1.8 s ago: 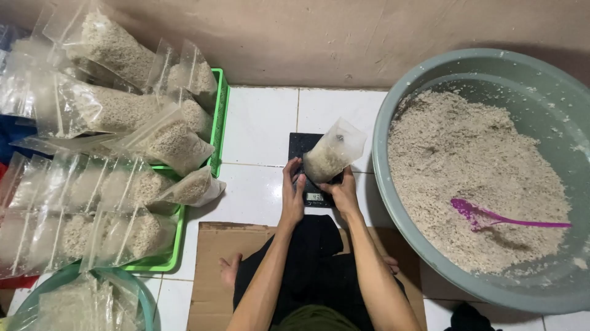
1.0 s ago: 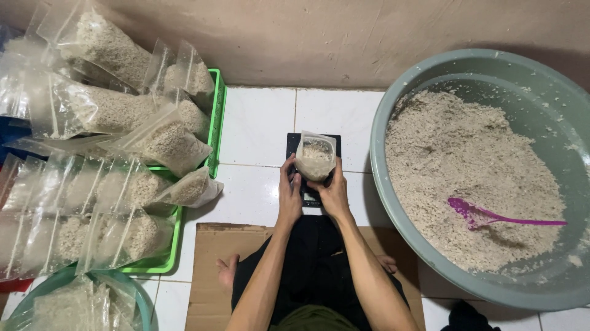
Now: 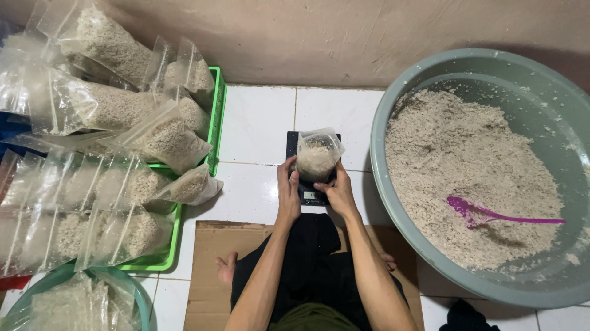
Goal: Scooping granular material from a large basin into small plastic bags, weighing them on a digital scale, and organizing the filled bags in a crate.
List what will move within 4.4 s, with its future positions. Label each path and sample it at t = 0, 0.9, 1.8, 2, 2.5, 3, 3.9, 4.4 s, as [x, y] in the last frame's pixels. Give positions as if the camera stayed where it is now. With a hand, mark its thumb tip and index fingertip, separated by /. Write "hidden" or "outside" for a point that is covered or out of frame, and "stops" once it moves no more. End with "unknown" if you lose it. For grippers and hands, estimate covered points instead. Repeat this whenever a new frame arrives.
left hand: [294, 170]/[297, 157] [304, 172]/[299, 157] [302, 175]/[303, 159] [304, 175]/[303, 158] [304, 175]/[302, 158] [298, 173]/[297, 156] [306, 172]/[302, 158] [305, 172]/[301, 159]
right hand: [315, 187]/[330, 157] [324, 182]/[333, 158] [319, 190]/[330, 159] [323, 190]/[332, 158] [329, 189]/[337, 154] [330, 190]/[338, 155] [336, 176]/[344, 169] [334, 166]/[342, 181]

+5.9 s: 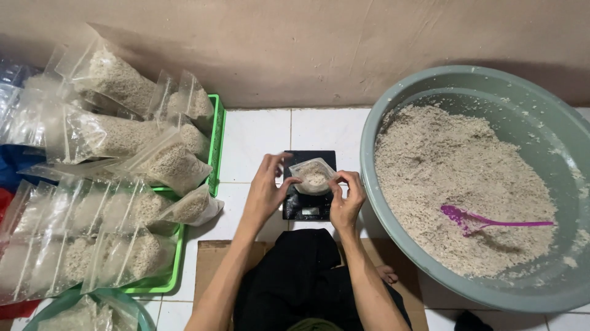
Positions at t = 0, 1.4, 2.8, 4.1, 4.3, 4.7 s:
small clear bag filled with grains: [313, 177] [311, 172] [310, 172] [312, 191] [313, 192] [317, 190]
left hand: [302, 179]/[292, 154] [321, 193]/[298, 166] [295, 185]/[298, 166] [298, 184]/[296, 184] [297, 190]/[297, 184] [306, 185]/[309, 176]
right hand: [330, 176]/[332, 177] [309, 190]/[327, 202] [317, 175]/[339, 178] [324, 184]/[327, 190] stops

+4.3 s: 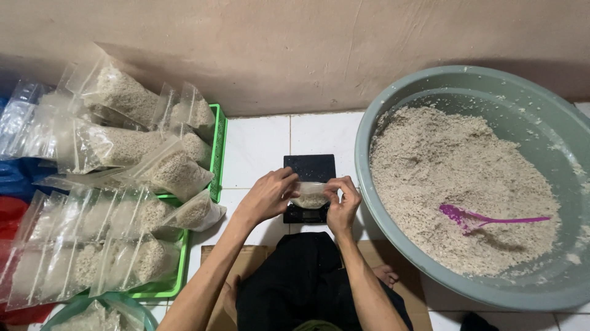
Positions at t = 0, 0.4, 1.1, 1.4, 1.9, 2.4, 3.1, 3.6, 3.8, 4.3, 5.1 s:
left hand: [293, 193]/[294, 187] [302, 188]/[305, 179] [295, 191]/[298, 178] [294, 189]/[297, 182] [303, 191]/[305, 179] [306, 189]/[306, 179] [298, 190]/[298, 180] [296, 188]/[299, 184] [298, 186]/[299, 185] [296, 187]/[299, 184] [305, 188]/[307, 179]

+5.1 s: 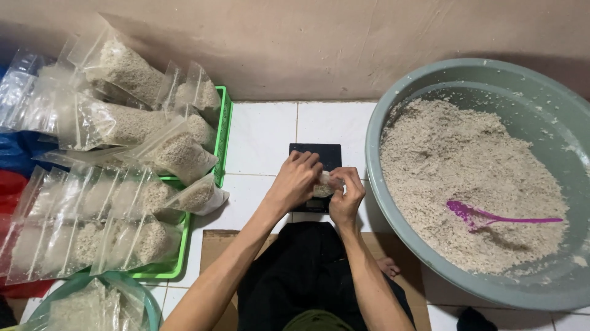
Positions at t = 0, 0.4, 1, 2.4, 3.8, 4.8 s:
small clear bag filled with grains: [324, 185] [325, 185] [318, 183] [297, 175] [23, 127] [33, 129]
left hand: [314, 180]/[317, 171] [311, 183]/[316, 173] [299, 179]/[304, 169] [310, 193]/[294, 175] [73, 129]/[7, 148] [95, 118]/[63, 115]
right hand: [333, 174]/[330, 183] [332, 176]/[331, 184] [334, 177]/[335, 183] [355, 168]/[329, 161] [326, 192]/[312, 191] [319, 199]/[309, 190]

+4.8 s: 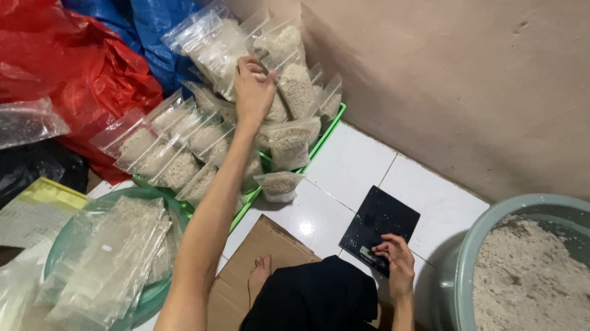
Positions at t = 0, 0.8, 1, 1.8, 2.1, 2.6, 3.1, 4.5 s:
left hand: [273, 74]/[255, 59] [460, 244]/[465, 225] [573, 283]/[550, 265] outside outside outside outside [122, 271]/[69, 243]
right hand: [390, 251]/[382, 236] [488, 274]/[478, 277] [588, 311]/outside outside outside outside outside [361, 225]/[354, 220]

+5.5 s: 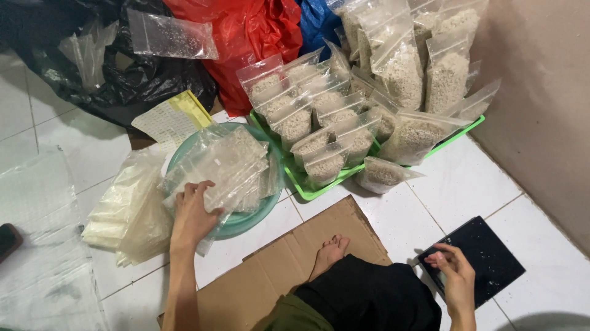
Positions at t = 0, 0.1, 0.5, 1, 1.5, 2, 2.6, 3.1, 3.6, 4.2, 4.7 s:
empty clear plastic bag: hidden hidden hidden [251, 167] [299, 152] [492, 256] [524, 269] [543, 279] outside outside outside
left hand: [219, 212]/[214, 184] [205, 203]/[206, 184] [278, 196]/[265, 184] [254, 175]/[253, 174] [280, 159]/[280, 156] [482, 244]/[484, 237] outside outside outside outside outside
right hand: [440, 254]/[435, 248] [436, 254]/[432, 248] [430, 256]/[425, 249] [421, 257]/[420, 252] [417, 257]/[420, 247] [411, 261]/[504, 266] [420, 286]/[505, 267] [444, 298]/[511, 280] outside outside outside

